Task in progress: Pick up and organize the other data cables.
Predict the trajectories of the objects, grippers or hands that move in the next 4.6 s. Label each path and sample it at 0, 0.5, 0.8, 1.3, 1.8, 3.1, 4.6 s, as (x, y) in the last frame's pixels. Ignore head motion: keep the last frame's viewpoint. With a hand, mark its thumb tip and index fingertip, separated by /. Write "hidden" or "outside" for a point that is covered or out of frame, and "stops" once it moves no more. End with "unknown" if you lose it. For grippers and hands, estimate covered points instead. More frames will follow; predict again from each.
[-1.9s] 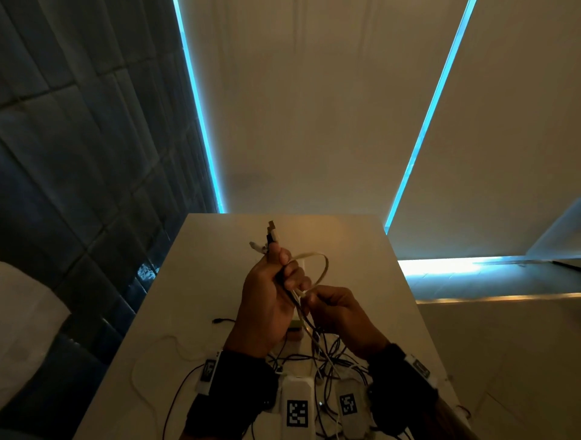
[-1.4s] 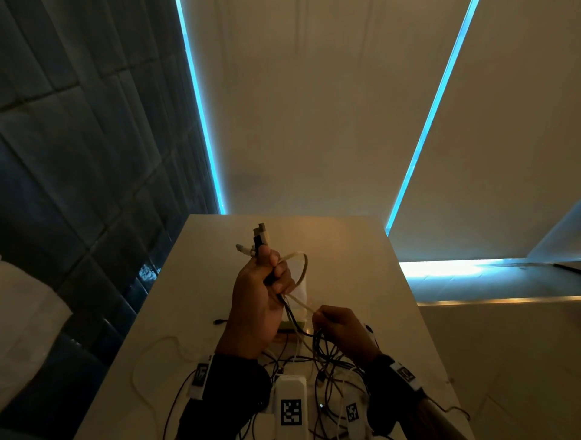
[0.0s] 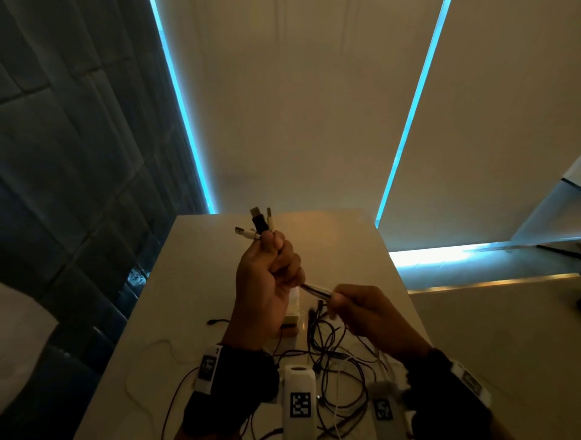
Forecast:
bundle of black and white USB cables: (265, 243) (256, 259) (283, 273) (271, 280) (265, 283) (296, 265) (268, 266)
black USB cable: hidden hidden hidden (324, 369) (325, 367) (317, 322) (307, 275)
left hand: (273, 231)/(280, 248) (254, 250)/(262, 263) (281, 264)/(287, 278) (270, 273)/(277, 288) (265, 275)/(272, 289) (309, 263)/(320, 277) (272, 256)/(284, 280)

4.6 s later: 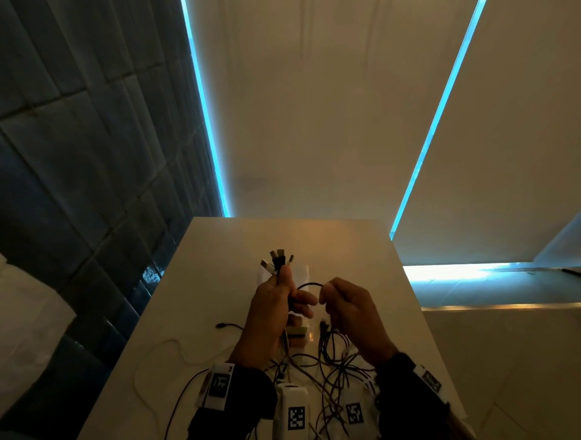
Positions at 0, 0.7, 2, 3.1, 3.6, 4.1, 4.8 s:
bundle of black and white USB cables: (281, 274) (269, 263) (257, 268) (253, 262) (241, 253) (294, 246) (290, 266)
black USB cable: (320, 287) (304, 314) (311, 277) (309, 328) (387, 321) (348, 320) hidden
left hand: (285, 264)/(296, 290) (273, 254)/(286, 277) (260, 258)/(269, 285) (252, 253)/(264, 276) (239, 242)/(256, 263) (297, 237)/(307, 259) (292, 257)/(303, 273)
right hand: (326, 286)/(323, 304) (303, 311)/(309, 334) (319, 277)/(314, 295) (315, 328)/(318, 345) (496, 375)/(490, 382) (460, 336)/(422, 312) (380, 373)/(400, 416)

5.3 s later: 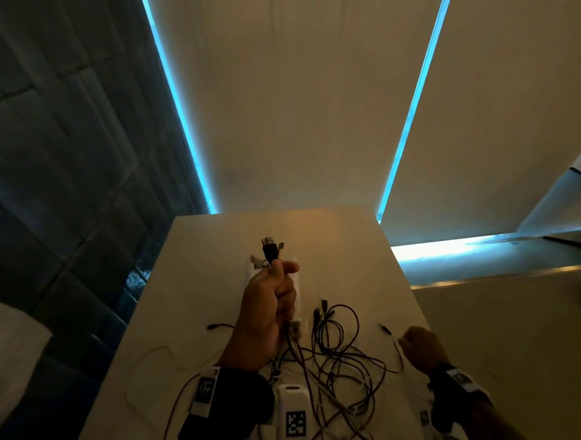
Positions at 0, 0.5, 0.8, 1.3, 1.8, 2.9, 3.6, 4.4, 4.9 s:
bundle of black and white USB cables: (274, 269) (281, 269) (305, 275) (285, 270) (269, 272) (248, 273) (252, 276) (242, 270) (239, 268)
black USB cable: (399, 357) (391, 350) (333, 296) (298, 316) (306, 336) (290, 350) (272, 318) (291, 344) (295, 346)
left hand: (276, 261)/(297, 269) (287, 269)/(301, 280) (309, 276)/(321, 292) (289, 266)/(307, 277) (273, 267)/(291, 261) (249, 261)/(262, 272) (251, 263)/(265, 279) (244, 257)/(255, 276) (242, 257)/(252, 275)
right hand: (398, 337)/(406, 344) (388, 323)/(389, 334) (331, 279)/(332, 282) (308, 295)/(312, 295) (308, 316)/(309, 332) (301, 331)/(301, 356) (291, 296)/(293, 317) (306, 323)/(310, 341) (317, 331)/(319, 349)

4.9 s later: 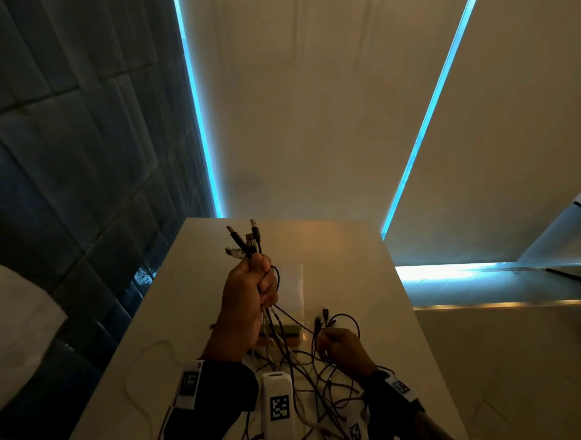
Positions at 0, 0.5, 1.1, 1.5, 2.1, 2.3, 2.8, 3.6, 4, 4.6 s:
bundle of black and white USB cables: (255, 263) (259, 268) (253, 263) (249, 264) (249, 270) (250, 270) (246, 264) (246, 261) (260, 267) (241, 262)
black USB cable: (309, 330) (288, 286) (300, 321) (302, 328) (293, 266) (281, 287) (292, 317) (302, 327) (295, 271) (299, 319)
left hand: (259, 253)/(267, 270) (261, 260)/(273, 271) (256, 253)/(264, 268) (251, 254)/(260, 268) (253, 264)/(261, 274) (251, 259)/(263, 268) (250, 255)/(257, 268) (249, 252)/(256, 266) (261, 259)/(272, 271) (244, 252)/(251, 264)
right hand: (319, 335)/(320, 352) (295, 287)/(293, 306) (303, 323)/(305, 338) (306, 331)/(309, 346) (306, 277)/(303, 293) (285, 286)/(288, 307) (298, 319)/(300, 333) (312, 334)/(315, 347) (304, 274)/(299, 288) (308, 324)/(308, 339)

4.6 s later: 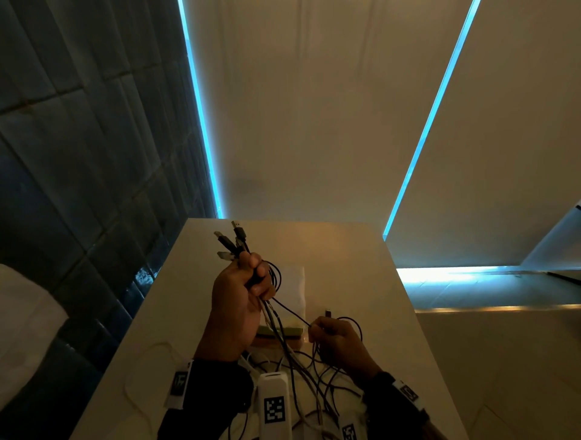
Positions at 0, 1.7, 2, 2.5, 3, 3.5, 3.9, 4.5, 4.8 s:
bundle of black and white USB cables: (247, 263) (294, 247) (297, 253) (304, 270) (306, 267) (306, 269) (323, 271) (313, 268) (293, 263)
thin white USB cable: hidden (435, 417) (435, 417) (435, 417) (435, 417) (434, 388) (379, 301) (336, 287) (324, 296)
left hand: (250, 254)/(257, 265) (301, 239)/(307, 258) (303, 245)/(309, 263) (311, 264)/(318, 277) (309, 260)/(316, 276) (310, 263)/(318, 278) (337, 270)/(346, 281) (325, 263)/(337, 284) (298, 256)/(312, 276)
right hand: (312, 326)/(312, 341) (415, 338)/(393, 302) (338, 314)/(344, 347) (385, 408)/outside outside (479, 376)/(471, 382) (362, 286)/(358, 290) (331, 284)/(326, 298) (323, 301)/(322, 319)

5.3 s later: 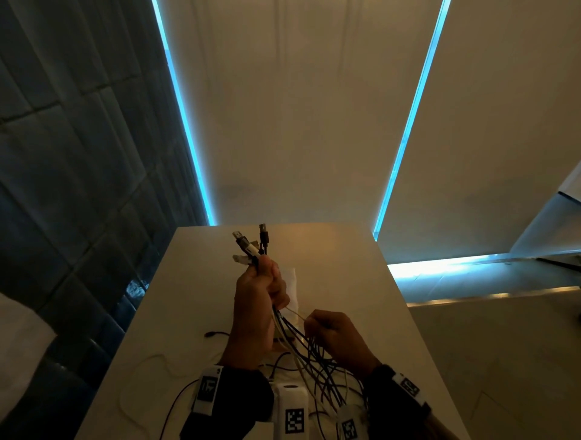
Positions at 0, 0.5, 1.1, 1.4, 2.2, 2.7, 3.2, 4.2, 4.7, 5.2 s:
bundle of black and white USB cables: (261, 265) (250, 263) (255, 265) (251, 263) (243, 262) (253, 268) (244, 263) (236, 265) (241, 268) (229, 264)
thin white USB cable: (300, 316) (302, 317) (286, 288) (290, 306) (298, 326) (285, 267) (288, 313) (295, 306) (263, 281) (268, 303)
left hand: (264, 255)/(276, 276) (253, 253)/(264, 274) (256, 253)/(269, 272) (253, 250)/(264, 269) (247, 250)/(256, 272) (258, 257)/(269, 271) (245, 250)/(256, 269) (240, 253)/(248, 272) (242, 256)/(256, 268) (231, 249)/(241, 268)
right hand: (307, 322)/(309, 338) (320, 325)/(320, 340) (298, 300)/(300, 319) (302, 310)/(305, 327) (320, 337)/(323, 353) (299, 282)/(298, 302) (300, 316)/(304, 335) (311, 313)/(309, 325) (275, 283)/(275, 302) (282, 307)/(284, 324)

